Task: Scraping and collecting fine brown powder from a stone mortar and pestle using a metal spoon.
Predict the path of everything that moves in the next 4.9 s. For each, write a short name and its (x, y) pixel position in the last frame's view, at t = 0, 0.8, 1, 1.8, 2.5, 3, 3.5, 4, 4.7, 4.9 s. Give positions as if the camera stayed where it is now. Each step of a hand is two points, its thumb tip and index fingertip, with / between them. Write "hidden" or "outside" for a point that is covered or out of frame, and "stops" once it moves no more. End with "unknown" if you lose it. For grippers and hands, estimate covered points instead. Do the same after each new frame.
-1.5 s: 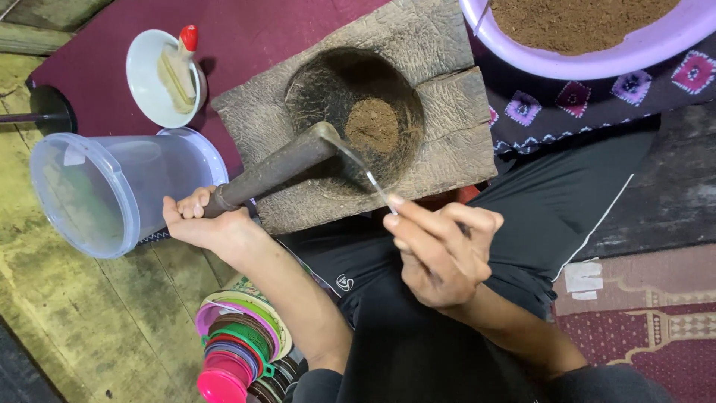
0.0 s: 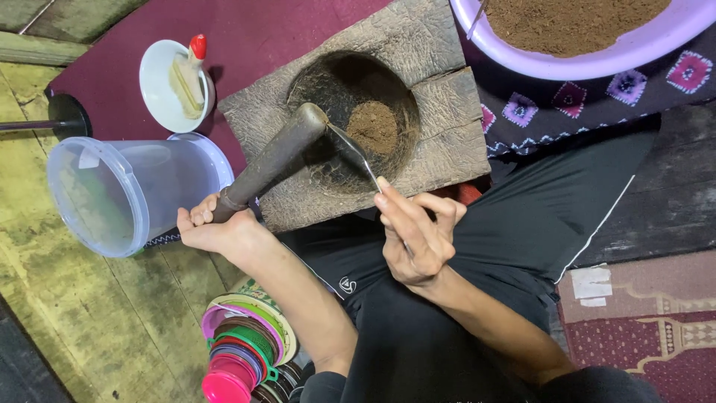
dark gray pestle: (266, 166) (268, 166) (266, 165) (264, 176) (257, 162) (252, 160) stops
metal spoon: (377, 187) (378, 171) (371, 171) (435, 132) (443, 119) (425, 125) (415, 133) (414, 133) (375, 86) (374, 86)
left hand: (184, 206)/(200, 229) (183, 212)/(200, 231) (183, 213)/(199, 231) (154, 184)/(175, 194) (136, 184)/(165, 182) (144, 150)/(159, 162) (148, 153)/(160, 167) stops
right hand: (381, 216)/(373, 198) (387, 201)/(377, 186) (379, 201)/(369, 186) (439, 136)/(444, 122) (464, 112)/(469, 107) (439, 124)/(434, 116) (424, 135)/(423, 128) (423, 133)/(422, 135) (405, 63)/(394, 77) (400, 68)/(389, 85)

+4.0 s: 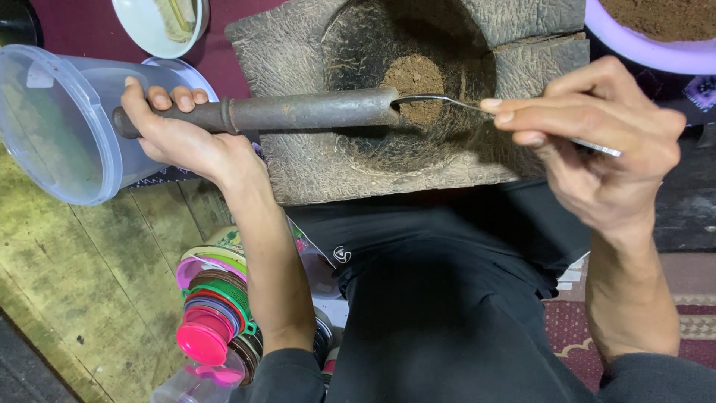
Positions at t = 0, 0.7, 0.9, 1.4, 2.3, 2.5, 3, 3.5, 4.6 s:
metal spoon: (498, 116) (460, 44) (454, 43) (494, 65) (483, 108) (486, 108) (541, 80) (507, 140) (492, 136)
left hand: (131, 86)/(145, 106) (133, 85)/(144, 104) (133, 86)/(146, 105) (133, 83)/(146, 102) (136, 83)/(151, 101) (135, 82)/(147, 99) (136, 84)/(153, 103) (149, 79)/(160, 102) (150, 78)/(162, 103)
right hand: (511, 119)/(509, 121) (515, 19)/(487, 36) (501, 24)/(472, 45) (496, 83)/(479, 68) (494, 111)/(470, 106) (496, 109)/(476, 109) (544, 52)/(536, 44) (524, 121)/(539, 136) (508, 110)/(520, 131)

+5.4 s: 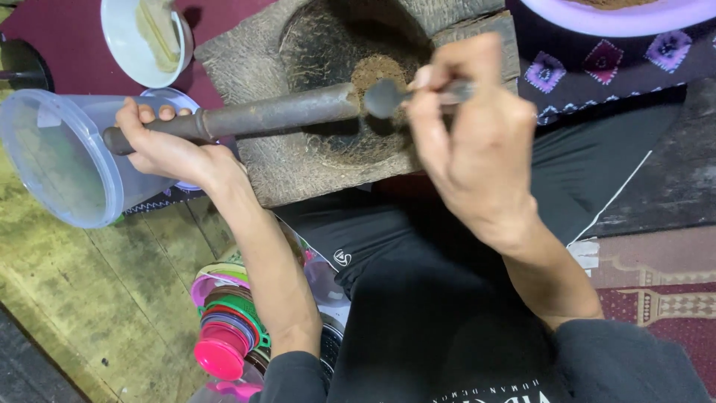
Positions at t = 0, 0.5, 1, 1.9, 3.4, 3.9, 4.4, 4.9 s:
metal spoon: (416, 96) (433, 93) (404, 108) (418, 113) (394, 147) (325, 132) (336, 104) (366, 74)
right hand: (430, 78)/(439, 74) (447, 69)/(463, 77) (411, 102)/(427, 109) (439, 103)/(456, 108) (397, 161)/(399, 144) (329, 149)/(331, 139) (345, 117)/(330, 113) (368, 86)/(359, 73)

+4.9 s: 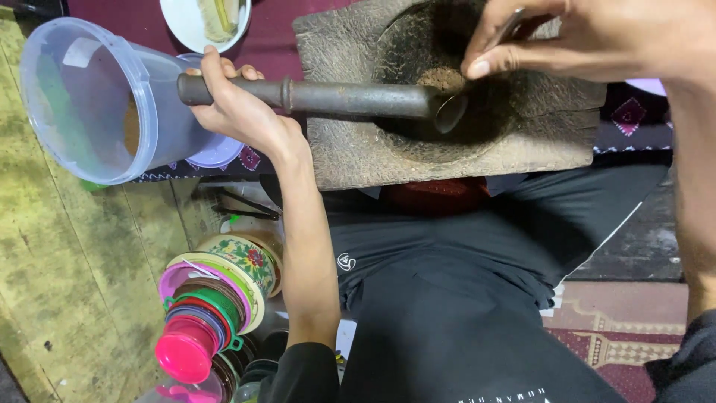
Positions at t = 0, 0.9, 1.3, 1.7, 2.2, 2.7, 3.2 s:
dark gray pestle: (310, 96) (313, 100) (305, 102) (301, 100) (306, 103) (332, 113) (307, 142)
metal spoon: (477, 73) (476, 93) (473, 96) (462, 83) (473, 110) (523, 103) (516, 97)
left hand: (209, 54)/(212, 78) (184, 129)/(220, 129) (185, 128)/(228, 133) (184, 126)/(226, 132) (196, 120)/(229, 133) (185, 127)/(233, 158) (125, 187)/(200, 210)
right hand: (478, 84)/(467, 71) (489, 88)/(487, 79) (473, 112)/(471, 89) (475, 96)/(472, 74) (483, 127)/(484, 103) (518, 106)/(525, 102) (519, 98)/(520, 94)

